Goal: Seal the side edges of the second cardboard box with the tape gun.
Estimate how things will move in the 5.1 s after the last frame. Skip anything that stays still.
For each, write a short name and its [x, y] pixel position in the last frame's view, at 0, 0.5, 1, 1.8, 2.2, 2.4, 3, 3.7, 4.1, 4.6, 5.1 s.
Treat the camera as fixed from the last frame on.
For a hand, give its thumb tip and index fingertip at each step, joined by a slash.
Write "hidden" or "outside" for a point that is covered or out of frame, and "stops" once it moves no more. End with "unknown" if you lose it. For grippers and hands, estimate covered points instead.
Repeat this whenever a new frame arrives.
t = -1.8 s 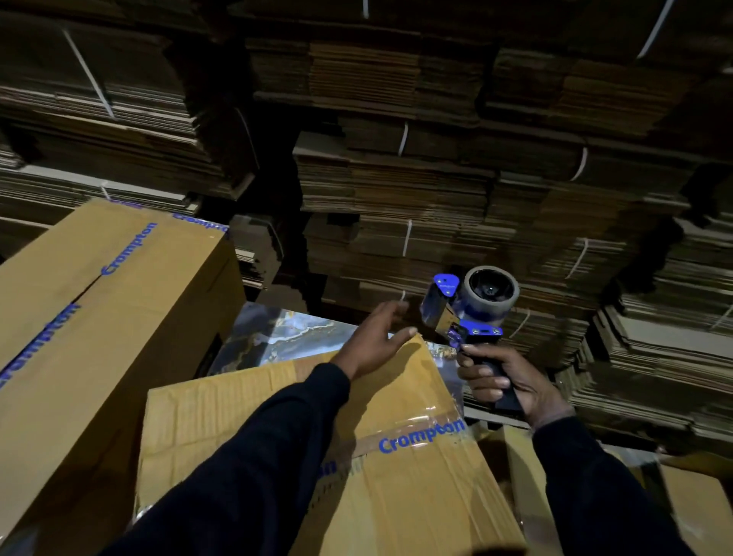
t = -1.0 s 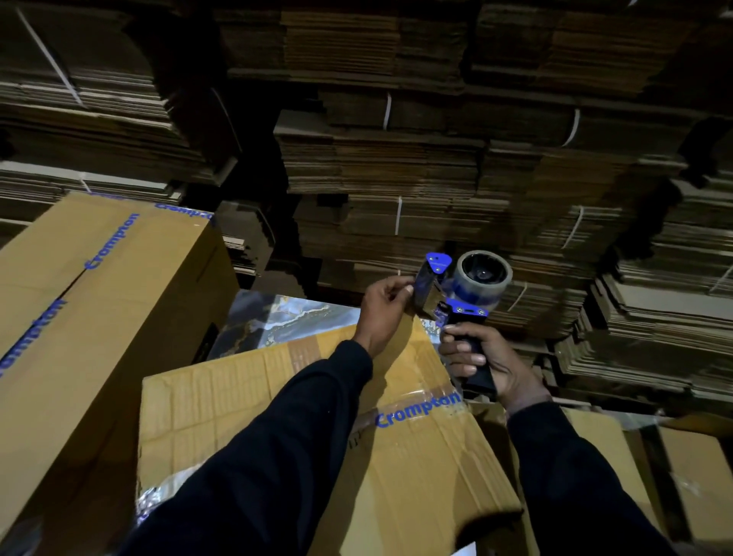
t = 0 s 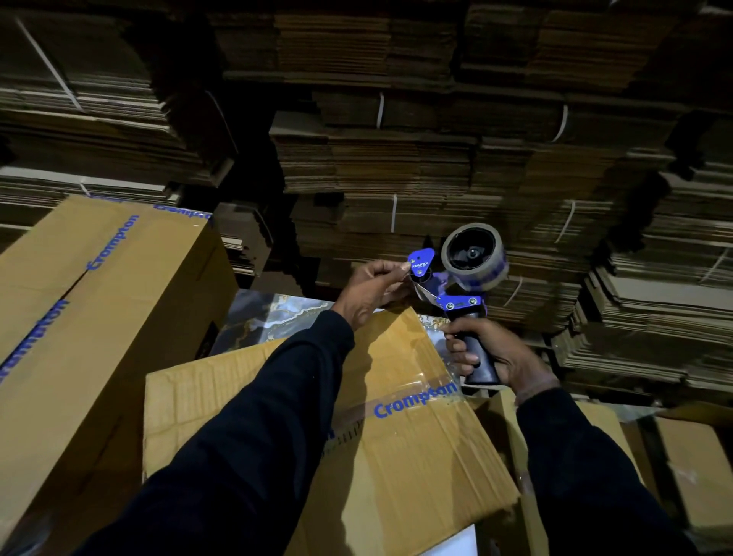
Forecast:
blue tape gun with tape roll: [462, 283] [459, 285] [452, 289] [454, 288] [454, 296] [459, 293] [454, 300] [455, 300] [453, 302] [443, 295] [426, 299]
smaller Crompton cardboard box: [323, 438] [323, 438] [323, 438] [323, 438] [323, 438] [323, 438] [323, 438] [323, 438] [323, 438] [313, 433] [291, 442]
left hand: [407, 270]/[408, 272] [408, 279]/[406, 278] [400, 285]/[403, 284] [396, 293]/[393, 293] [397, 295]/[397, 297] [399, 294]/[399, 296] [399, 303]/[387, 289] [404, 301]/[410, 300] [402, 315]/[406, 304] [402, 322]/[395, 294] [387, 338]/[378, 299]
right hand: [442, 333]/[449, 336] [443, 336]/[451, 341] [442, 327]/[446, 343] [446, 328]/[452, 340] [445, 337]/[448, 349] [450, 332]/[453, 346] [445, 341]/[447, 352] [446, 339]/[450, 352] [445, 344]/[449, 358] [436, 337]/[439, 348] [419, 344]/[423, 354]

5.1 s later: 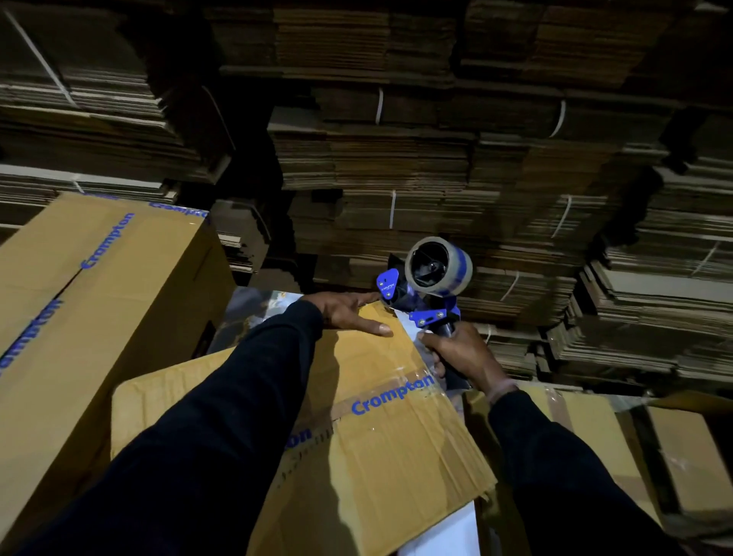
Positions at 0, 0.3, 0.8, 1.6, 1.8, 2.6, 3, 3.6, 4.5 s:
blue tape gun with tape roll: [428, 293] [427, 296] [439, 323] [467, 369] [466, 366] [469, 366] [453, 340] [452, 337] [449, 334]
smaller Crompton cardboard box: [298, 437] [293, 435] [285, 440] [283, 445] [282, 443] [284, 484] [286, 461] [288, 461] [278, 429]
left hand: [390, 333]/[380, 294] [386, 331]/[378, 294] [379, 335]/[381, 311] [391, 340]/[391, 317] [386, 336]/[391, 315] [465, 548]/[419, 425] [449, 489]/[408, 386] [455, 486]/[411, 369] [383, 294]/[376, 290]
right hand: [422, 338]/[427, 348] [424, 346]/[428, 356] [438, 374]/[442, 391] [465, 427]/[475, 446] [465, 424]/[471, 440] [468, 429]/[464, 435] [460, 397]/[461, 404] [457, 394]/[456, 403] [453, 388]/[459, 402]

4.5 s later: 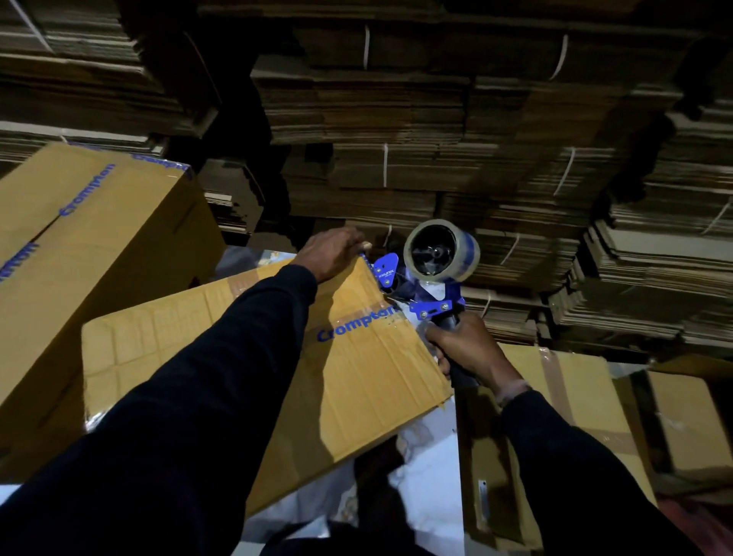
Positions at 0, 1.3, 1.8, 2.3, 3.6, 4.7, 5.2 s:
blue tape gun with tape roll: [429, 281] [486, 362] [487, 364] [463, 318] [498, 390] [484, 420] [475, 405]
smaller Crompton cardboard box: [261, 373] [251, 380] [253, 406] [248, 378] stops
left hand: [366, 244]/[361, 242] [367, 246]/[363, 245] [421, 433]/[411, 349] [412, 386]/[398, 299] [415, 381]/[403, 303] [414, 383]/[422, 326] [426, 334]/[419, 339]
right hand: [432, 334]/[437, 347] [492, 422]/[500, 445] [492, 425]/[499, 443] [468, 375]/[473, 384] [488, 446]/[500, 466] [454, 466]/[467, 469] unknown

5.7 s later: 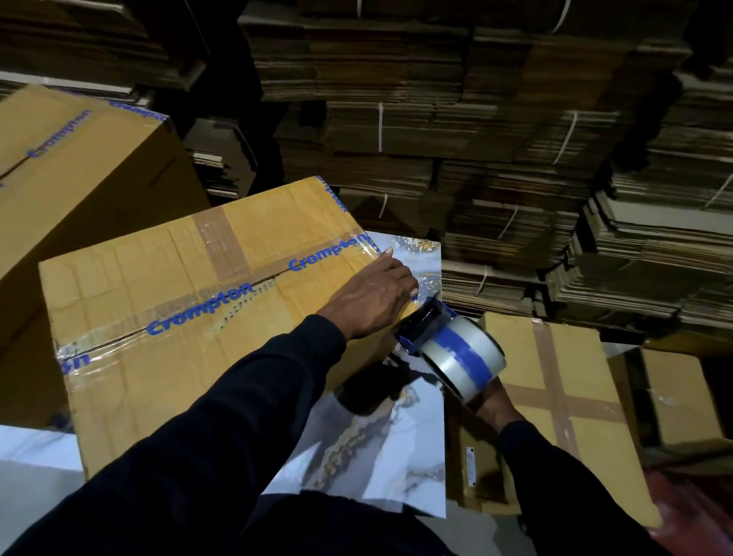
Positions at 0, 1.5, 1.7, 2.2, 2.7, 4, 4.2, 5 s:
blue tape gun with tape roll: [455, 353] [495, 324] [503, 319] [517, 317] [465, 249] [348, 213] [349, 212] [403, 185]
smaller Crompton cardboard box: [230, 319] [230, 319] [230, 319] [230, 319] [216, 312] [221, 297] [220, 293] [283, 311]
left hand: [411, 287]/[406, 295] [427, 304]/[421, 306] [425, 306]/[417, 310] [419, 334]/[420, 304] [377, 242]/[365, 248] [273, 154]/[275, 162] [260, 158]/[261, 153] [226, 210]/[220, 218]
right hand: [459, 363]/[458, 375] [456, 362]/[465, 363] [456, 355]/[469, 363] [458, 350]/[470, 359] [392, 298]/[413, 317] [308, 263]/[311, 287] [309, 264]/[314, 287] [374, 241]/[387, 263]

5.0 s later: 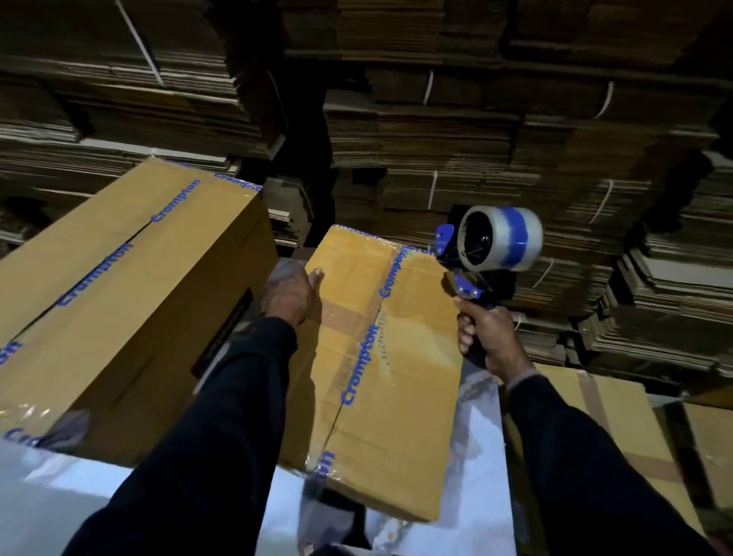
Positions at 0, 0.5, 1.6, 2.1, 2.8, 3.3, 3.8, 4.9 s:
blue tape gun with tape roll: [484, 257] [488, 279] [403, 288] [309, 334] [321, 329] [321, 324] [322, 330] [319, 380]
smaller Crompton cardboard box: [366, 361] [373, 383] [389, 351] [367, 356] stops
left hand: [315, 268]/[304, 273] [395, 487]/[391, 392] [306, 359]/[296, 341] [248, 362]/[255, 342] [252, 377]/[258, 354] [246, 353]/[257, 346] [250, 368]/[247, 350] [221, 372]/[211, 368]
right hand: [455, 302]/[470, 324] [457, 330]/[465, 344] [383, 353]/[413, 360] [321, 397]/[351, 398] [338, 396]/[340, 391] [328, 393]/[358, 395] [331, 394]/[359, 402] [347, 424]/[332, 403]

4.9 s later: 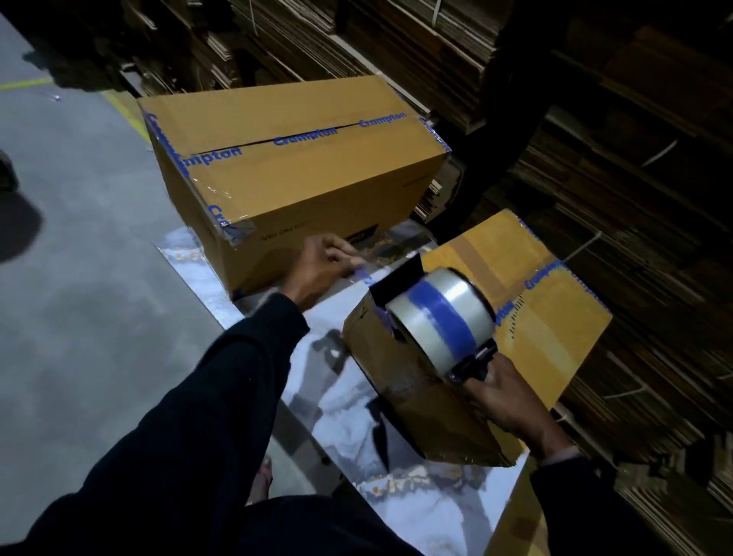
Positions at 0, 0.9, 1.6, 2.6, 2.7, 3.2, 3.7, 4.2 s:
blue tape gun with tape roll: [440, 326] [450, 356] [450, 355] [440, 366] [427, 369] [418, 362] [431, 383] [430, 381]
smaller Crompton cardboard box: [481, 338] [481, 338] [481, 338] [481, 329] [480, 327] [491, 330] [495, 329] [496, 327]
left hand: [355, 269]/[352, 261] [362, 289]/[360, 276] [390, 300]/[397, 292] [422, 273]/[430, 258] [417, 272]/[425, 257] [426, 270]/[412, 264] [428, 276]/[412, 266] [432, 273]/[405, 263]
right hand: [443, 375]/[438, 351] [466, 401]/[476, 400] [463, 398]/[464, 389] [458, 409]/[472, 409] [449, 414]/[479, 425] [449, 412]/[474, 423] [471, 437]/[506, 444] [470, 435]/[499, 442]

